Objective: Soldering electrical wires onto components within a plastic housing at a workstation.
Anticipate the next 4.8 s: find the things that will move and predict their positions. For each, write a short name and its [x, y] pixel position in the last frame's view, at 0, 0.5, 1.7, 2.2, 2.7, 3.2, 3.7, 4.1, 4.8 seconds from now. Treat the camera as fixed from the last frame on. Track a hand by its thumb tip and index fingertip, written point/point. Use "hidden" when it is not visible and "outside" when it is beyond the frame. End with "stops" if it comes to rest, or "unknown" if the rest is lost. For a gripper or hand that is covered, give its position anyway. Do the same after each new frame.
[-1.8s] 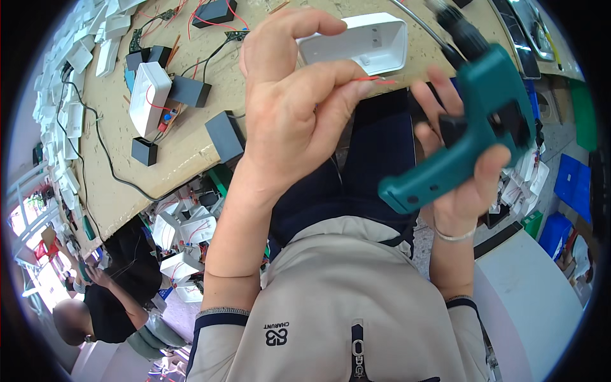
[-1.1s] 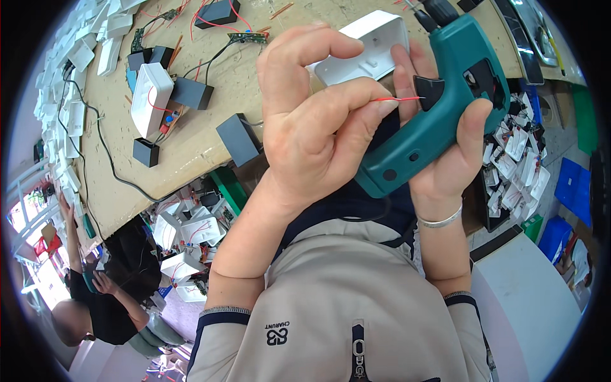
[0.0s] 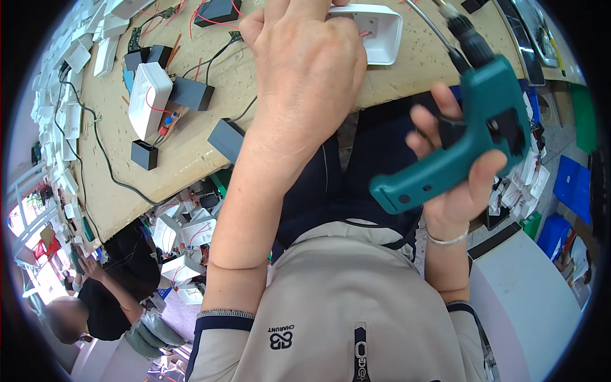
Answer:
teal soldering gun: [485, 129] [486, 197] [466, 173] [467, 173] [471, 177] [468, 178] [482, 204] [504, 161] [450, 76]
white plastic housing: [363, 33] [364, 34] [366, 33] [367, 32] [368, 31] [368, 32] [365, 32] [362, 30] [341, 27]
black box with circuit board and red wires: [227, 139] [218, 133] [215, 131] [216, 131] [217, 130] [215, 132] [216, 134] [223, 131] [227, 137]
left hand: [360, 35]/[354, 32] [354, 33]/[346, 34] [351, 28]/[344, 30] [349, 26]/[342, 30] [350, 26]/[343, 30] [349, 28]/[341, 35] [347, 31]/[340, 35] [348, 42]/[345, 35] [353, 58]/[359, 51]
right hand: [508, 161]/[459, 86] [470, 249]/[469, 168] [433, 226]/[448, 165] [426, 226]/[451, 164] [441, 236]/[456, 162] [435, 236]/[456, 160] [452, 264]/[467, 174] [523, 213]/[490, 121] [499, 93]/[428, 36]

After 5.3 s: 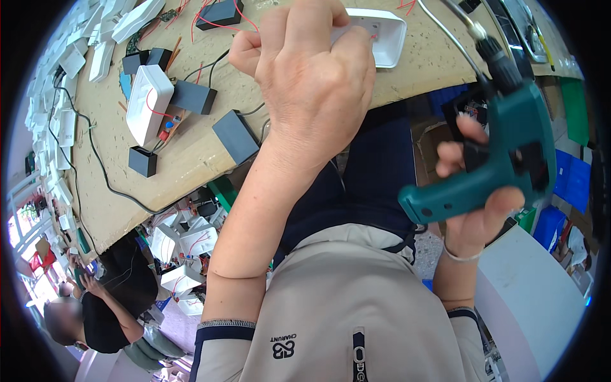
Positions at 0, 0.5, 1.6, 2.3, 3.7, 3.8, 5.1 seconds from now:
teal soldering gun: [511, 153] [485, 194] [470, 163] [470, 164] [473, 162] [473, 161] [498, 204]
left hand: [363, 51]/[365, 36] [378, 19]/[375, 25] [375, 17]/[369, 22] unknown
right hand: [525, 200]/[482, 111] [463, 253]/[458, 173] [441, 218]/[450, 154] [420, 221]/[455, 161] [430, 219]/[456, 163] [426, 219]/[456, 163] [470, 266]/[479, 172]

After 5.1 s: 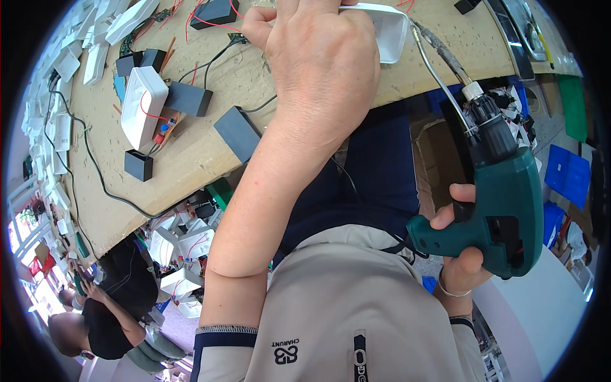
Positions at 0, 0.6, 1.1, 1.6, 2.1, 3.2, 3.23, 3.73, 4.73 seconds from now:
teal soldering gun: [501, 205] [514, 190] [536, 168] [511, 111] [500, 112] [495, 104] [495, 103] [519, 105] [529, 125]
white plastic housing: [377, 32] [357, 29] [151, 167] [193, 308] [254, 274] [248, 278] [246, 279] hidden hidden
white plastic housing: [132, 19] [132, 19] [132, 19] [132, 19] [132, 19] [132, 19] [132, 19] [138, 12] outside
left hand: [366, 29]/[362, 34] [346, 44]/[338, 24] [190, 231]/[159, 141] [204, 316]/[177, 302] [246, 285]/[236, 278] [244, 289]/[230, 278] [242, 289]/[230, 278] [137, 11]/[132, 40] [318, 13]/[314, 7]
right hand: [474, 268]/[482, 172] [501, 245]/[506, 161] [546, 206]/[504, 136] [536, 158]/[481, 87] [526, 155]/[471, 84] [522, 144]/[472, 78] [522, 143]/[472, 78] [539, 155]/[496, 80] [544, 167]/[512, 99]

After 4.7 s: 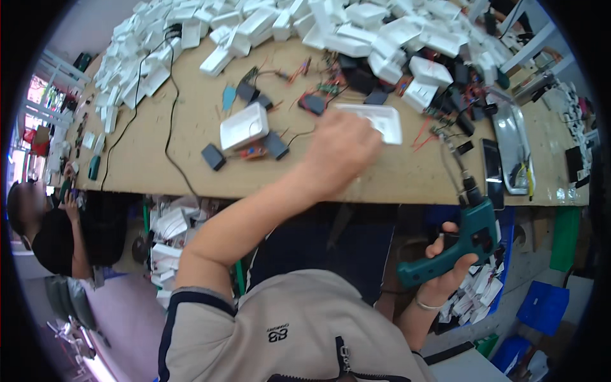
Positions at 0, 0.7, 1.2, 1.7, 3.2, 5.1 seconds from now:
teal soldering gun: [470, 234] [467, 251] [465, 252] [459, 232] [430, 208] [430, 263]
white plastic housing: [370, 123] [388, 177] [386, 179] [386, 179] [382, 175] hidden
black box with circuit board and red wires: [275, 145] [275, 145] [278, 145] [282, 144] [314, 168] hidden
left hand: [364, 141]/[363, 138] [377, 201]/[380, 196] [333, 133]/[319, 122] [341, 146]/[340, 136] [375, 198]/[382, 194] unknown
right hand: [475, 260]/[464, 218] [469, 279]/[463, 232] [466, 281]/[460, 234] [466, 258]/[454, 212] [447, 225]/[431, 186] [411, 285]/[426, 256]

